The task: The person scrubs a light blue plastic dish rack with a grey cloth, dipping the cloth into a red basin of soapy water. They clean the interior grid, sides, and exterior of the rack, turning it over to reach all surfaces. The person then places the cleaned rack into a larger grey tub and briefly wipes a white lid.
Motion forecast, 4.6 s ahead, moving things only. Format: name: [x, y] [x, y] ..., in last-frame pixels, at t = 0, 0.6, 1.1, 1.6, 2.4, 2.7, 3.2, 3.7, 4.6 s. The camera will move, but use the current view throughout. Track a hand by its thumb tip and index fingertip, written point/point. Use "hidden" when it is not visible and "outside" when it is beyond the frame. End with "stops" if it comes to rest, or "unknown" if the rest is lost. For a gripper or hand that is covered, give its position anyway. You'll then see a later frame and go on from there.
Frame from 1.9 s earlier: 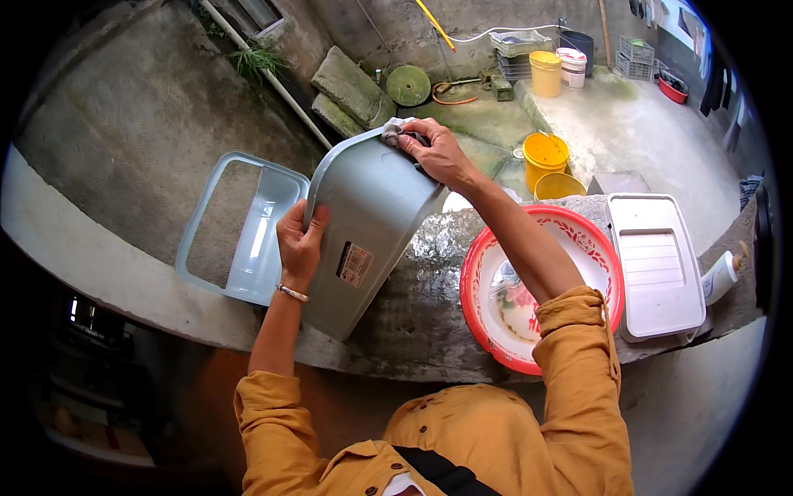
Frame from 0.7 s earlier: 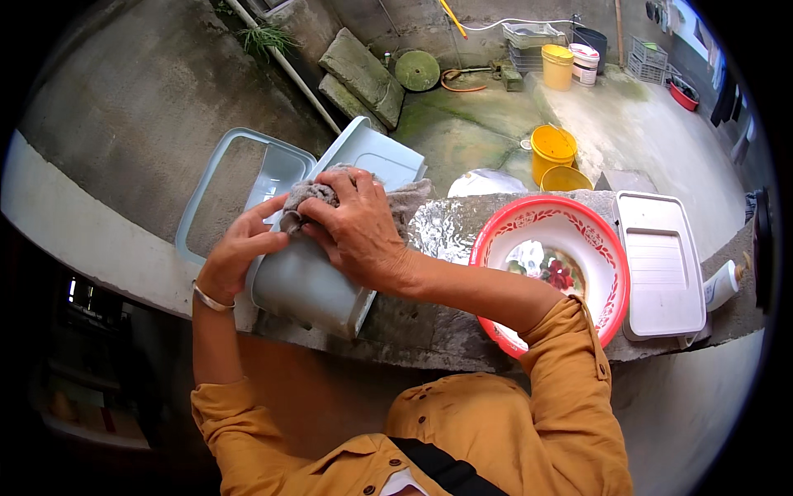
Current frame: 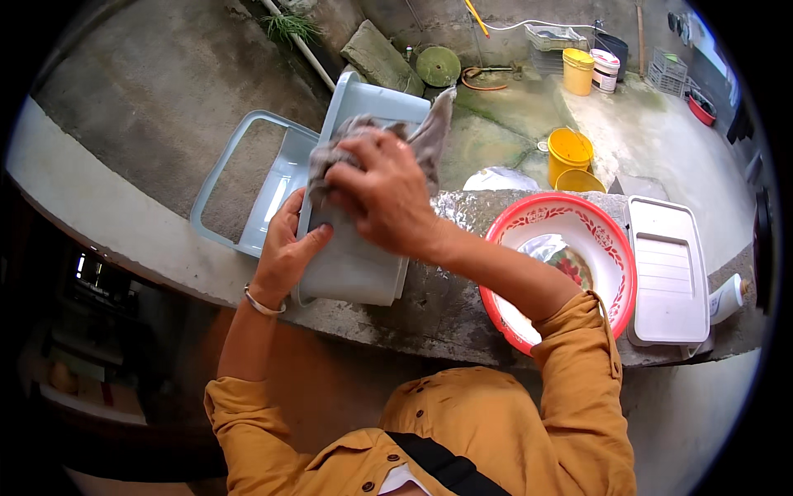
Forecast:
light blue plastic dish rack: [359, 205] [358, 203] [338, 244] [334, 261] [305, 252] [299, 258] [294, 272] [298, 268] [313, 260]
grey cloth: [378, 143] [328, 116] [373, 158] [294, 218] [327, 164] [379, 225] [321, 174] [301, 197] [354, 177]
left hand: [331, 235]/[328, 195] [307, 212]/[306, 197] [280, 266]/[281, 257] [272, 312]/[274, 302] [229, 286]/[243, 274] [226, 305]/[241, 293] [231, 324]/[245, 314] [241, 310]/[256, 307] [252, 334]/[259, 322]
right hand: [343, 183]/[342, 167] [332, 139]/[334, 123] [368, 159]/[367, 153] [308, 231]/[304, 214] [336, 179]/[336, 164] [377, 241]/[372, 226] [329, 200]/[320, 183] [311, 226]/[314, 204] [359, 185]/[362, 181]

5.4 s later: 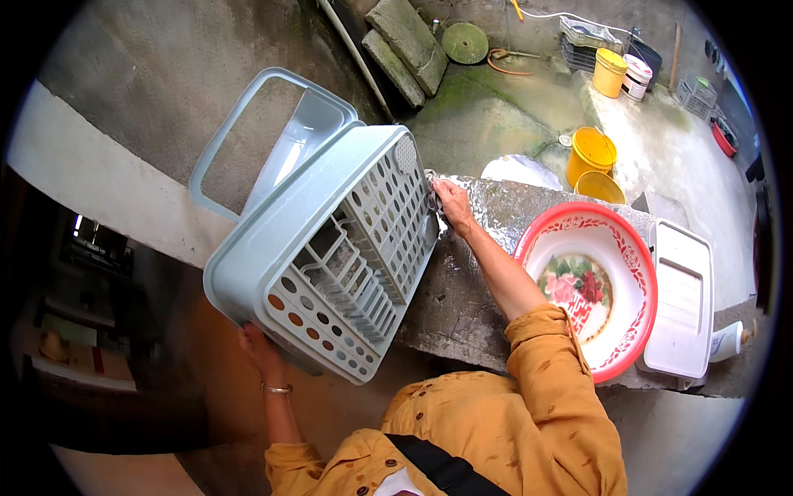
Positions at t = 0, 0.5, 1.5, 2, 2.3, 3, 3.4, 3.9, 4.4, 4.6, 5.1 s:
light blue plastic dish rack: [328, 248] [322, 242] [321, 237] [329, 231] [350, 226] [369, 249] [366, 251] [376, 233] [424, 221] [465, 213] [528, 187]
grey cloth: [432, 190] [431, 258] [428, 259] [441, 285] [455, 289] [348, 161] [383, 207] [459, 289] [567, 259] [558, 263] [648, 145]
left hand: [245, 321]/[255, 308] [250, 299]/[263, 289] [247, 272]/[260, 256] [249, 252]/[263, 238] [260, 245]/[275, 235] [303, 254]/[320, 240] [308, 255]/[321, 238] [310, 234]/[328, 223] [375, 197]/[385, 201] [428, 178]/[430, 182] [527, 150]/[523, 119]
right hand: [433, 182]/[428, 186] [428, 224]/[426, 236] [430, 229]/[419, 230] [440, 271]/[428, 275] [448, 302]/[449, 295] [362, 173]/[367, 146] [402, 233]/[397, 214] [477, 319]/[469, 317] [554, 275]/[561, 261] [553, 280]/[556, 265] [580, 117]/[587, 105]

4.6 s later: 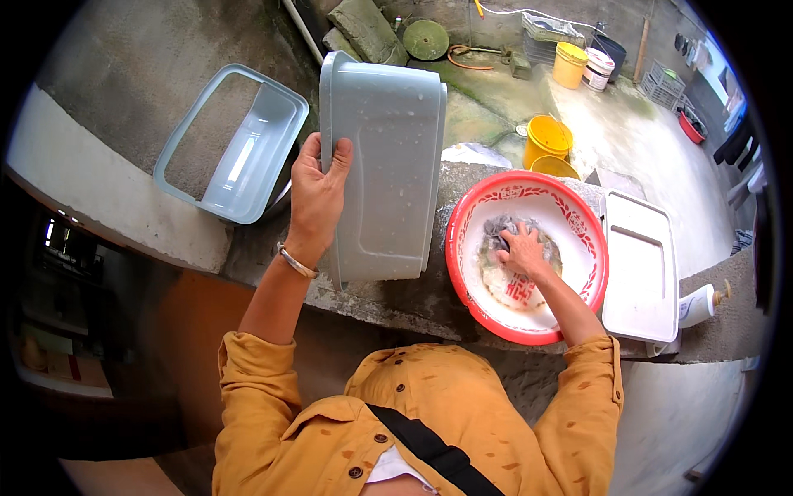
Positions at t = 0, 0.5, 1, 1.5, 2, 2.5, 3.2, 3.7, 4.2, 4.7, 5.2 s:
light blue plastic dish rack: [382, 167] [434, 142] [446, 145] [446, 154] [431, 153] [456, 155] [463, 151] [471, 167] [461, 172] [458, 171] [456, 176]
grey cloth: [503, 233] [522, 70] [521, 165] [536, 256] [508, 247] [563, 162] [514, 203] [549, 236] stops
left hand: [345, 137]/[351, 143] [436, 108]/[435, 85] [459, 128]/[459, 91] [454, 137]/[457, 97] [420, 138]/[423, 99] [474, 111]/[479, 101] [489, 97]/[500, 101] [504, 130]/[507, 126] [506, 144]/[505, 133] [506, 146]/[503, 134] [504, 152]/[500, 138]
right hand: [500, 251]/[502, 237] [481, 73]/[494, 65] [503, 184]/[509, 173] [475, 157]/[475, 108] [504, 255]/[505, 237] [559, 147]/[562, 136] [491, 229]/[503, 214] [533, 164]/[545, 147] [528, 137]/[530, 132] [525, 140]/[529, 132] [525, 144]/[528, 135]

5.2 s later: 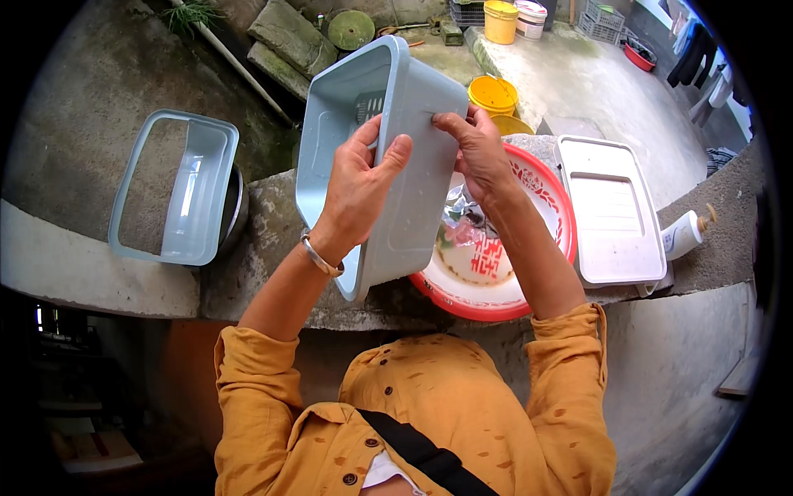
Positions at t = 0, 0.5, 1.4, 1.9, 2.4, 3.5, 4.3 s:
light blue plastic dish rack: [382, 167] [380, 167] [347, 177] [306, 219] [311, 232] stops
grey cloth: [471, 216] [471, 216] [471, 216] [471, 218] [440, 217] [346, 251] [444, 251]
left hand: [410, 134]/[409, 118] [405, 139]/[405, 121] [332, 179]/[331, 146] [302, 289]/[310, 283] [321, 327]/[327, 302] [449, 240]/[439, 205] [458, 258]/[459, 239]
right hand: [442, 115]/[448, 103] [430, 132]/[446, 110] [477, 188]/[473, 169] [491, 223]/[485, 200] [508, 192]/[490, 184] [467, 192]/[458, 163] [493, 216]/[495, 201]

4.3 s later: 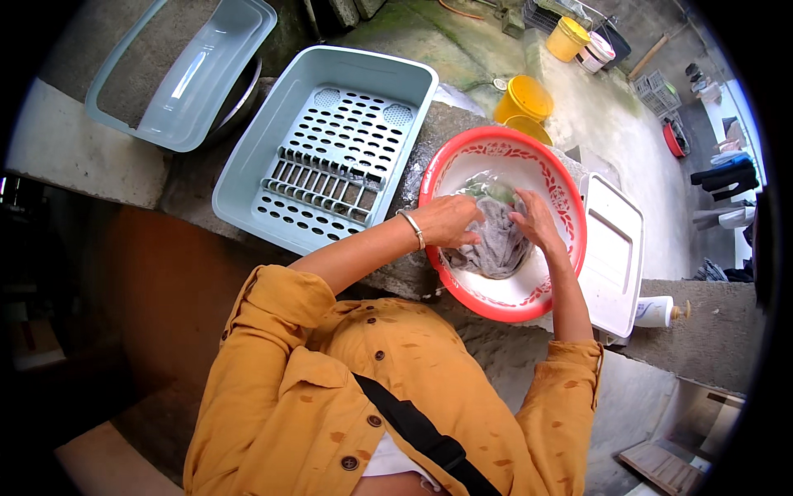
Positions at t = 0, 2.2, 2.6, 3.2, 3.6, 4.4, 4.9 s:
grey cloth: [492, 238] [380, 102] [268, 71] [293, 113] [297, 119] [280, 110] [272, 93]
left hand: [472, 242]/[478, 223] [268, 137]/[252, 111] [268, 156]/[263, 132] [262, 158]/[264, 122] stops
right hand: [509, 212]/[516, 200] [535, 47]/[501, 45] [435, 10]/[422, 14] [311, 146]/[310, 122] [371, 150]/[366, 139] [332, 126]/[342, 121] [329, 91]/[333, 80]

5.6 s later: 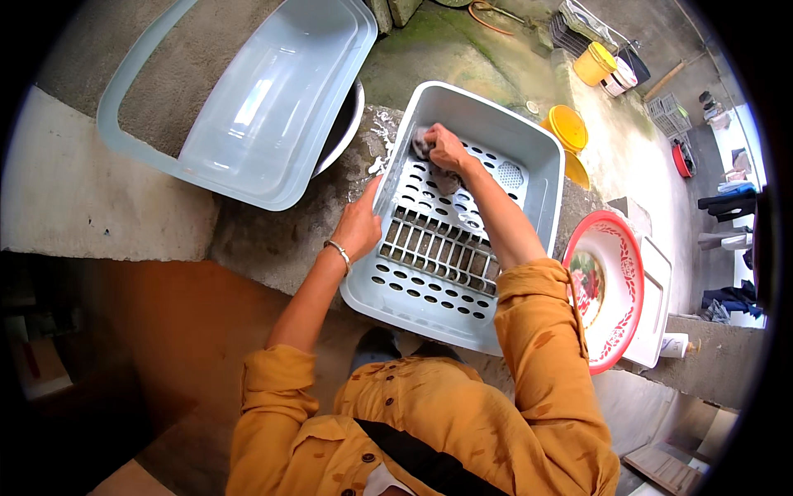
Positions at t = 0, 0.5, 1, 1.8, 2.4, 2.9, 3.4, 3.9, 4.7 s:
grey cloth: [435, 159] [432, 150] [436, 158] [451, 164] [466, 167] [451, 160] [450, 171] [454, 166] [485, 177]
right hand: [435, 149]/[425, 145] [430, 139]/[424, 130] [430, 146]/[428, 130] [455, 146]/[450, 135] [455, 154]/[465, 135] [485, 114]/[493, 112] [478, 153]/[482, 150] [452, 158]/[462, 145] [473, 173]/[494, 182]

